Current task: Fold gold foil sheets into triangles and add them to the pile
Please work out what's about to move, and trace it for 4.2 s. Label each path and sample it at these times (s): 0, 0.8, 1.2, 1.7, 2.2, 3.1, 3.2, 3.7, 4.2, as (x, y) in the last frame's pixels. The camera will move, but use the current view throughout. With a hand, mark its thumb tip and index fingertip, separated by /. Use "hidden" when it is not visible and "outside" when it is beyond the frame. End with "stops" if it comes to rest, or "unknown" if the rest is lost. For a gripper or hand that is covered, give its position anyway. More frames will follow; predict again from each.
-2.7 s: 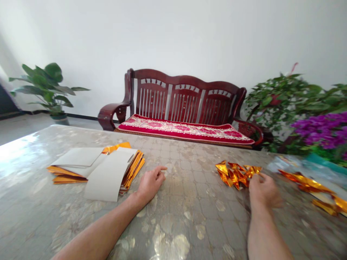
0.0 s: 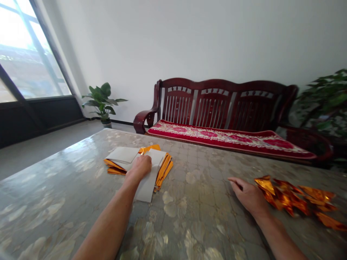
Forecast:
gold foil sheet with white back: (147, 180) (190, 196) (200, 192) stops
gold foil sheet with white back: hidden (171, 199) (176, 195) (176, 195) (146, 176) (145, 172) (145, 172) (145, 172) (138, 179)
stack of gold foil sheets: (120, 160) (120, 160) (120, 160) (120, 160) (120, 160) (125, 154) stops
left hand: (149, 166)/(150, 168) (179, 174)/(185, 172) (177, 180)/(176, 174) (175, 175)/(176, 175) (148, 157)/(154, 150) (122, 163)/(130, 157) (122, 161)/(128, 156) (120, 162)/(129, 155) (157, 183)/(161, 164)
right hand: (233, 182)/(228, 179) (200, 203)/(194, 191) (207, 195)/(202, 186) (209, 192)/(204, 185) (209, 192)/(204, 185) (208, 189)/(204, 185) stops

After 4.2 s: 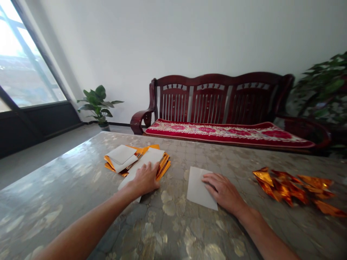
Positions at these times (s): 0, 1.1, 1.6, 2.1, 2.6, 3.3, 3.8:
gold foil sheet with white back: (201, 188) (198, 181) (196, 175) (194, 174) stops
left hand: (156, 183)/(159, 164) (187, 189)/(188, 191) (192, 185)/(189, 188) (189, 180)/(187, 186) (186, 180)/(187, 184) (185, 179)/(181, 183) (185, 180)/(181, 183)
right hand: (207, 185)/(202, 182) (202, 190)/(200, 184) (201, 196)/(198, 183) (204, 181)/(204, 188) (202, 182)/(204, 189) (204, 181)/(208, 187) (204, 181)/(207, 187)

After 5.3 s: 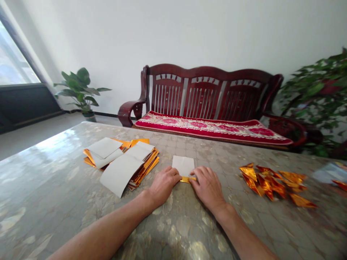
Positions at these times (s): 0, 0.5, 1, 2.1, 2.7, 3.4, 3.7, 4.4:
gold foil sheet with white back: (183, 169) (183, 169) (183, 170) (182, 185) (175, 200) (186, 164) (186, 169) (184, 168)
left hand: (180, 181)/(182, 182) (176, 188)/(180, 185) (169, 189)/(172, 189) (181, 178)/(185, 172) (172, 179)/(172, 177) (175, 173)/(176, 177) (179, 178)/(176, 182) (175, 172)/(172, 179)
right hand: (192, 177)/(191, 176) (193, 187)/(187, 186) (207, 182)/(201, 183) (188, 180)/(186, 177) (186, 182)/(182, 180) (196, 179)/(189, 178) (191, 180)/(190, 183) (191, 174)/(190, 177)

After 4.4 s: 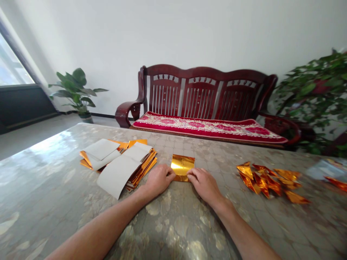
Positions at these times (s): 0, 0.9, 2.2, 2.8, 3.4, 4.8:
gold foil sheet with white back: (182, 168) (181, 168) (182, 167) (182, 169) (179, 174) (183, 172)
left hand: (173, 173)/(170, 179) (173, 174)/(168, 177) (175, 185)/(178, 184) (171, 188)/(174, 186) (181, 196)/(184, 195) (178, 180)/(174, 185)
right hand: (189, 174)/(188, 177) (189, 176)/(189, 178) (185, 183)/(181, 181) (199, 188)/(192, 182) (191, 178)/(191, 170) (187, 184)/(186, 185)

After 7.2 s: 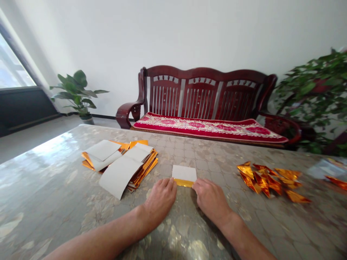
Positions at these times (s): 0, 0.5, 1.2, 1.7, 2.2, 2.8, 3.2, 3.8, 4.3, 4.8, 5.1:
gold foil sheet with white back: (184, 176) (183, 181) (180, 185) (179, 186) (178, 187) (178, 186) (176, 186) (176, 186) (181, 181) (183, 179) (183, 176)
left hand: (171, 193)/(176, 188) (175, 179)/(178, 174) (174, 175)/(177, 177) (173, 175)/(177, 177) (173, 175)/(177, 176) (173, 173)/(176, 176) (173, 174)/(176, 176) (167, 168)/(173, 168) (179, 193)/(182, 184) (183, 194)/(180, 185) (175, 183)/(175, 184)
right hand: (201, 188)/(196, 193) (182, 201)/(174, 203) (186, 186)/(179, 185) (187, 187)/(177, 185) (186, 189)/(176, 187) (184, 189)/(175, 188) (185, 189)/(175, 186) (182, 190)/(173, 186) (189, 185)/(181, 178) (189, 185)/(184, 184) (195, 189)/(185, 177)

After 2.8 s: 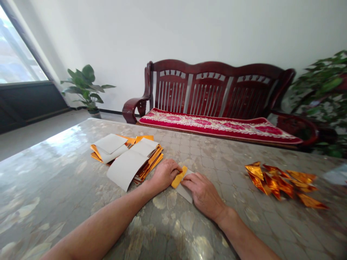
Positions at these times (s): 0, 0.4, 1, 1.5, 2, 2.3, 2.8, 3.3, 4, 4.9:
gold foil sheet with white back: (183, 183) (181, 182) (181, 182) (186, 177) (188, 175) (189, 173) (188, 173) stops
left hand: (178, 169)/(182, 172) (178, 170)/(181, 172) (173, 164)/(178, 164) (184, 189)/(187, 181) (187, 190)/(184, 182) (180, 179)/(180, 180) (181, 175)/(179, 178) (178, 174)/(178, 173) (175, 171)/(177, 169) (175, 172)/(177, 171)
right hand: (189, 186)/(180, 184) (190, 186)/(180, 182) (187, 187)/(178, 182) (194, 182)/(186, 174) (195, 182)/(189, 181) (200, 187)/(191, 174) (195, 171)/(194, 175) stops

